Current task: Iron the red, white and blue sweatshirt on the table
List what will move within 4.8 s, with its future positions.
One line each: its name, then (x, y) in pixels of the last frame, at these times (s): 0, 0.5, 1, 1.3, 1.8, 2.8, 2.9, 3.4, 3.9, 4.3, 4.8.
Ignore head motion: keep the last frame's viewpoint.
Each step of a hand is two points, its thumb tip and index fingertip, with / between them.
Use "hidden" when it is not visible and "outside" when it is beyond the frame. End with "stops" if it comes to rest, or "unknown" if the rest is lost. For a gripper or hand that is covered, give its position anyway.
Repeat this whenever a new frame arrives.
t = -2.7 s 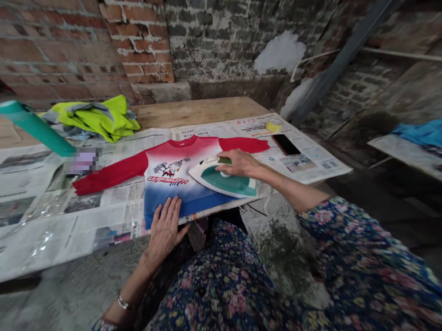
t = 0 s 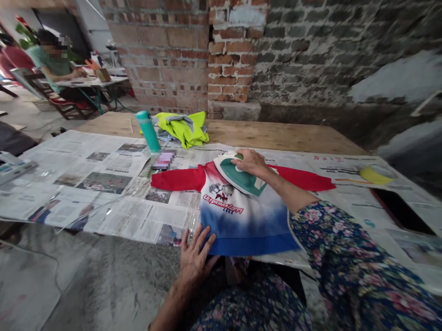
teal and white iron: (239, 174) (239, 176) (282, 187) (263, 215) (248, 212) (259, 203) (259, 203) (259, 203) (264, 204) (250, 201) (209, 158)
red, white and blue sweatshirt: (241, 204) (241, 204) (243, 207) (239, 203) (234, 201) (244, 196) (245, 193) (262, 194) stops
left hand: (214, 251)/(215, 236) (214, 252)/(215, 238) (213, 258)/(210, 238) (209, 243)/(206, 227) (211, 168)/(204, 159) (235, 156)/(232, 156) (235, 154)/(232, 155) (243, 166)/(236, 182) (267, 179)/(268, 183) (267, 177)/(253, 187) (222, 151)/(215, 149)
right hand: (230, 161)/(232, 154) (233, 162)/(233, 157) (275, 172)/(276, 165) (259, 201)/(255, 191) (237, 202)/(233, 192) (309, 170)/(309, 169) (317, 171)/(315, 169) (281, 188)/(277, 187) (269, 188)/(265, 186) (268, 189)/(263, 186) (265, 187)/(262, 185)

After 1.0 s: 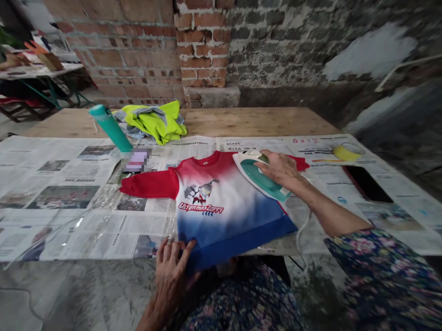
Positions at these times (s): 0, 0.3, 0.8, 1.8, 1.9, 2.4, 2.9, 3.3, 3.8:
teal and white iron: (263, 176) (246, 208) (230, 208) (240, 197) (240, 197) (240, 197) (246, 198) (230, 198) (184, 155)
red, white and blue sweatshirt: (224, 204) (220, 200) (219, 196) (228, 189) (229, 186) (243, 188) stops
left hand: (199, 261)/(194, 241) (192, 247)/(189, 230) (191, 164)/(183, 155) (215, 148)/(212, 149) (216, 146)/(213, 147) (218, 163)/(212, 181) (246, 173)/(247, 177) (245, 172)/(231, 184) (197, 146)/(188, 144)
right hand: (255, 163)/(257, 154) (240, 196)/(236, 185) (217, 201)/(214, 190) (288, 155)/(289, 154) (296, 155)/(294, 153) (262, 178)/(259, 177) (252, 178)/(248, 177) (250, 179)/(246, 177) (248, 178)/(245, 176)

